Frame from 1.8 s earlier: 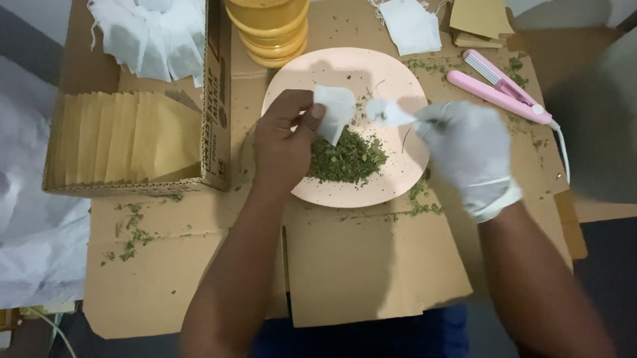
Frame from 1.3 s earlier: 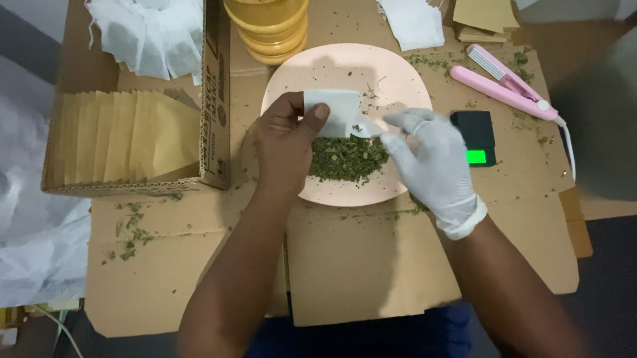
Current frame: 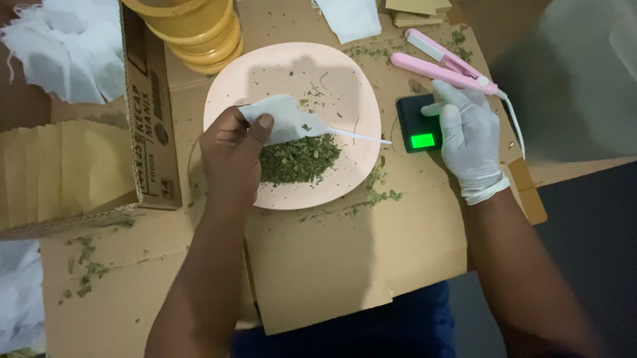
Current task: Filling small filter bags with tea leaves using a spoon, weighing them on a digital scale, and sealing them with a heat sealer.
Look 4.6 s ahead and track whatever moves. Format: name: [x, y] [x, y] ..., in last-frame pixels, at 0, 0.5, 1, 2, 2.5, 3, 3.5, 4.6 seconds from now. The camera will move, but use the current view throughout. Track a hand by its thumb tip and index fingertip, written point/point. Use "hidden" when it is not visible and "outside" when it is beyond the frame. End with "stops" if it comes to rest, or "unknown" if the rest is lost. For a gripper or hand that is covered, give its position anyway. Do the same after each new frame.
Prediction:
white filter bag: [276, 118] [274, 120] [274, 120] [275, 119] [275, 120] [275, 120] [275, 121] [310, 112]
left hand: [269, 111]/[269, 123] [268, 115]/[271, 121] [269, 116]/[270, 119] [271, 119]/[271, 121] [270, 118]/[270, 116] [271, 118]/[271, 117] [269, 116]/[271, 118] [279, 124]/[280, 116]
right hand: [450, 105]/[433, 83] [447, 102]/[430, 87] [445, 101]/[429, 90] [450, 121]/[471, 63] [443, 128]/[453, 70] [442, 131]/[446, 74] [444, 122]/[453, 72] [329, 120]/[334, 73]

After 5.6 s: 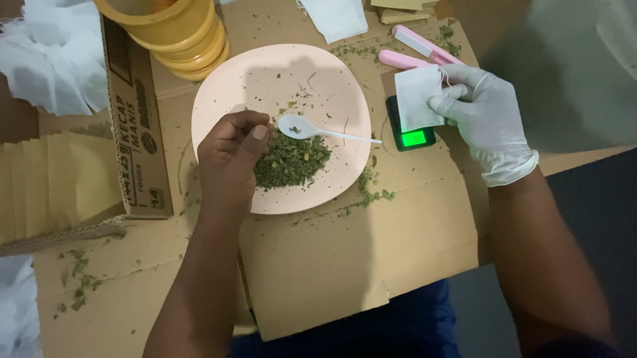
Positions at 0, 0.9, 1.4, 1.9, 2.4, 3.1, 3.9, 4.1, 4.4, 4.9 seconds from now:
right hand: [436, 101]/[429, 102] [438, 88]/[432, 75] [464, 82]/[454, 69] stops

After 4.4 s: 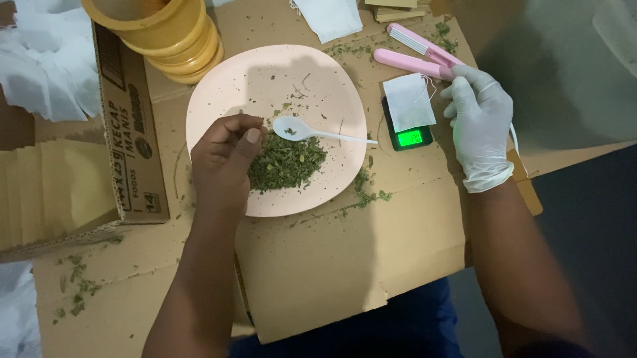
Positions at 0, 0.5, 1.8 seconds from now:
white filter bag: [409, 101] [409, 101] [294, 113]
left hand: [257, 131]/[260, 123] [257, 132]/[260, 123] [277, 145]/[260, 106]
right hand: [459, 79]/[449, 68] [461, 80]/[449, 68] [315, 79]/[324, 27]

